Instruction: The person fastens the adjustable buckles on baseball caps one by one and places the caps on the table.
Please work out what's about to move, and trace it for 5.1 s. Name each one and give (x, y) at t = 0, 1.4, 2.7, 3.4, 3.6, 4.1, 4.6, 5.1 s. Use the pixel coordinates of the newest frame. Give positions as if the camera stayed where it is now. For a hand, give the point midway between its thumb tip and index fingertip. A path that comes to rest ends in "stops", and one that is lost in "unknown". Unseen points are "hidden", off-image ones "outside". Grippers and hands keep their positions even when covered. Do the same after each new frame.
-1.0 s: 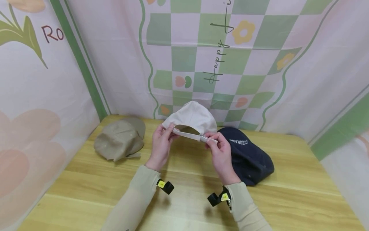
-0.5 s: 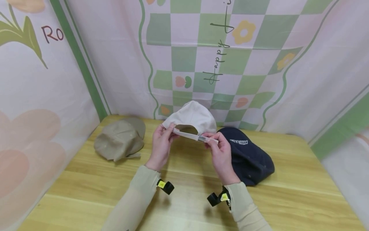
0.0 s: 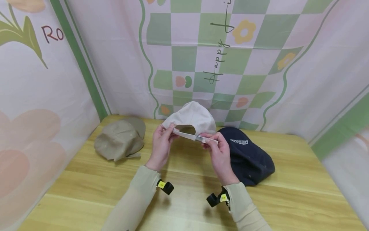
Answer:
white baseball cap: (190, 120) (191, 122) (194, 118) (195, 119) (195, 119) (193, 122) (190, 127) (190, 131)
right hand: (215, 140) (207, 144) (203, 136) (207, 137) (208, 137) (207, 139) (204, 145) (206, 143)

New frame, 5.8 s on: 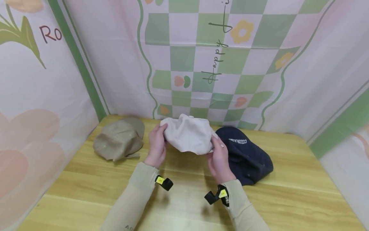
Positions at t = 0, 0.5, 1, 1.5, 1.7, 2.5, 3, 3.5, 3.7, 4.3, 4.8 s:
white baseball cap: (188, 134) (190, 136) (190, 136) (191, 133) (190, 133) (189, 137) (180, 138) (171, 142) (169, 144) (164, 145) (163, 146)
left hand: (176, 123) (176, 125) (176, 124) (176, 124) (177, 124) (177, 128) (166, 125) (161, 126) (160, 126) (154, 126) (154, 128)
right hand: (217, 131) (222, 131) (220, 131) (222, 132) (221, 130) (221, 129) (210, 134) (202, 139) (200, 140) (192, 142) (189, 141)

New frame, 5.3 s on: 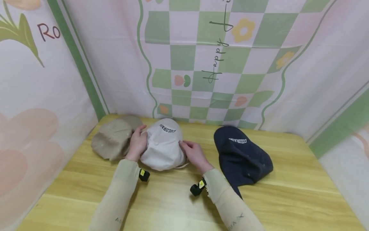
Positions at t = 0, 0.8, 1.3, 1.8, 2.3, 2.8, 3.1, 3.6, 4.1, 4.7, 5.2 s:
left hand: (153, 128) (154, 123) (160, 120) (173, 121) (182, 123) (190, 126) (197, 130) (204, 136) (214, 142) (224, 152) (229, 157)
right hand: (188, 141) (189, 143) (197, 137) (207, 133) (216, 128) (229, 125) (240, 124) (257, 124) unknown

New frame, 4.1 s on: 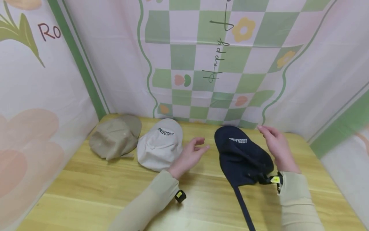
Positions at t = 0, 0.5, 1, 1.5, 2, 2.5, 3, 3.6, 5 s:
navy baseball cap: (243, 155) (243, 155) (243, 155) (243, 156) (242, 156) (241, 158) (238, 154) (234, 147) (228, 134)
left hand: (214, 142) (225, 151) (230, 157) (229, 156) (228, 157) (228, 158) (227, 152) (217, 146) (207, 137)

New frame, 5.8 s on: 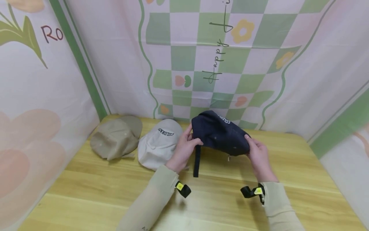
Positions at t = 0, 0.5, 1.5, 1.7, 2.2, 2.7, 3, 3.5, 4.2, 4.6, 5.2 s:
navy baseball cap: (220, 133) (215, 133) (210, 126) (210, 127) (208, 125) (212, 124) (212, 121) (212, 121) (213, 119) (212, 120) (211, 129)
left hand: (206, 130) (201, 129) (199, 127) (200, 127) (200, 129) (202, 133) (202, 130) (204, 128) (208, 130) (211, 134) (211, 139)
right hand: (251, 138) (246, 137) (242, 138) (240, 141) (236, 143) (239, 138) (242, 136) (238, 139) (233, 138) stops

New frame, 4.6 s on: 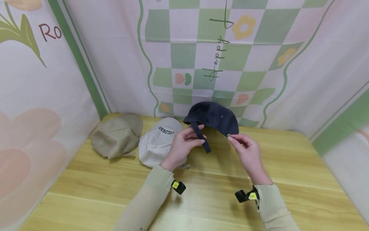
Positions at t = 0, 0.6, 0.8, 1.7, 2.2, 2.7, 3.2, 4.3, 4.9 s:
navy baseball cap: (212, 118) (211, 127) (213, 129) (206, 125) (203, 123) stops
left hand: (211, 133) (211, 137) (211, 137) (209, 136) (208, 137) (209, 139) (208, 140) (211, 138) (213, 140)
right hand: (237, 137) (235, 139) (232, 143) (230, 139) (227, 140) (223, 142) stops

